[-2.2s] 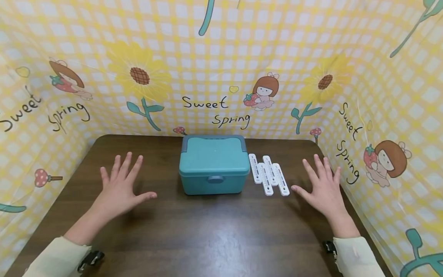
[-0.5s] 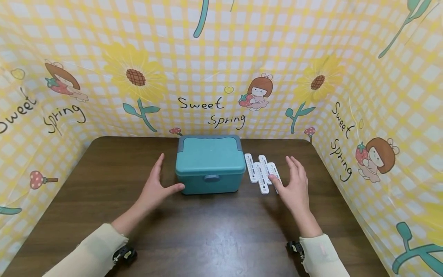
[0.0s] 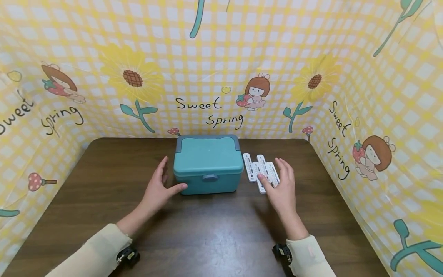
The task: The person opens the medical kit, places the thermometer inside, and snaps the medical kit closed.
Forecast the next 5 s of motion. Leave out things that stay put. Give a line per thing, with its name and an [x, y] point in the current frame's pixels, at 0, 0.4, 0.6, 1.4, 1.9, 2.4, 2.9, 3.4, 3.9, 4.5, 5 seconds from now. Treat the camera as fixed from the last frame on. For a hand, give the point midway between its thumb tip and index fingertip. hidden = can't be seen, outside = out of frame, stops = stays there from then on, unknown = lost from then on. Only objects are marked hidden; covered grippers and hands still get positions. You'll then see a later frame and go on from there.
left hand: [171, 169] [172, 169] [173, 170] [176, 168] [177, 168] [178, 168] [178, 168] stops
right hand: [259, 166] [251, 167] [248, 166] [234, 168] [224, 171] [214, 176] [207, 177] stops

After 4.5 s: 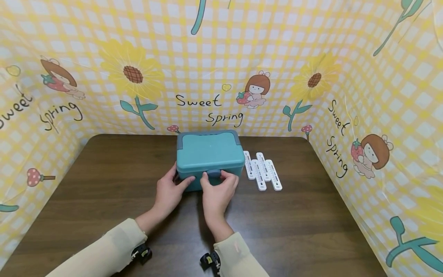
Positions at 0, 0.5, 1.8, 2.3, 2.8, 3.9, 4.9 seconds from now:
right hand: [205, 172] [207, 173] [207, 180] [210, 181] [226, 179] [237, 166] [235, 166]

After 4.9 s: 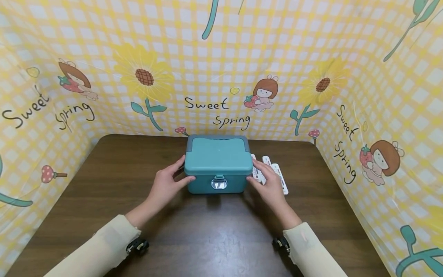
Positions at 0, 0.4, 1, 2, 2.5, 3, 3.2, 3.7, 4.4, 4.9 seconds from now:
left hand: [184, 166] [184, 167] [183, 165] [183, 147] [184, 136] [185, 131] [185, 131] [185, 135] [184, 140] [184, 140]
right hand: [241, 168] [242, 170] [243, 167] [246, 148] [244, 139] [242, 133] [241, 132] [239, 134] [239, 140] [239, 141]

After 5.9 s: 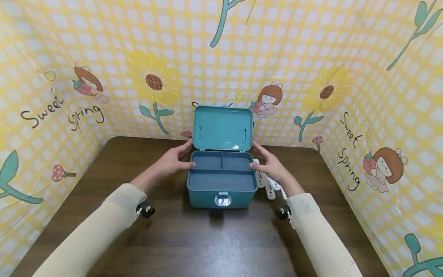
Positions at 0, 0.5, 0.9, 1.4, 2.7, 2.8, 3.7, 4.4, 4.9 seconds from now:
left hand: [188, 151] [189, 153] [188, 154] [188, 155] [187, 156] [187, 156] [185, 159] [185, 176] [189, 181]
right hand: [243, 153] [243, 154] [243, 155] [243, 156] [243, 158] [243, 158] [246, 160] [263, 168] [276, 173]

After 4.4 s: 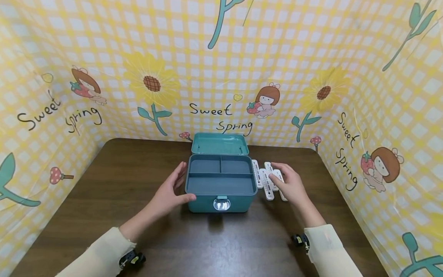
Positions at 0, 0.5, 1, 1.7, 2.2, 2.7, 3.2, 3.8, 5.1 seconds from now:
white flat thermometer: [280, 185] [280, 185] [280, 185] [281, 183] [281, 184] [282, 183] [287, 179] [286, 168] [263, 170]
right hand: [262, 169] [274, 174] [277, 177] [277, 187] [276, 193] [278, 194] [283, 189] [286, 179] [269, 176]

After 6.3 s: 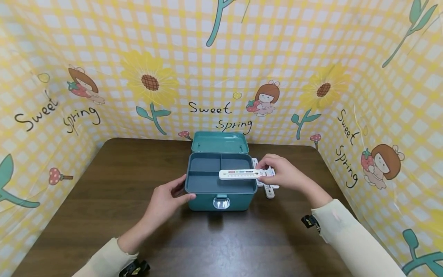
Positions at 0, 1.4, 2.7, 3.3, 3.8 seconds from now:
white flat thermometer: [242, 174] [224, 177] [210, 177] [210, 183] [211, 186]
right hand: [250, 174] [231, 177] [219, 178] [219, 178] [222, 184]

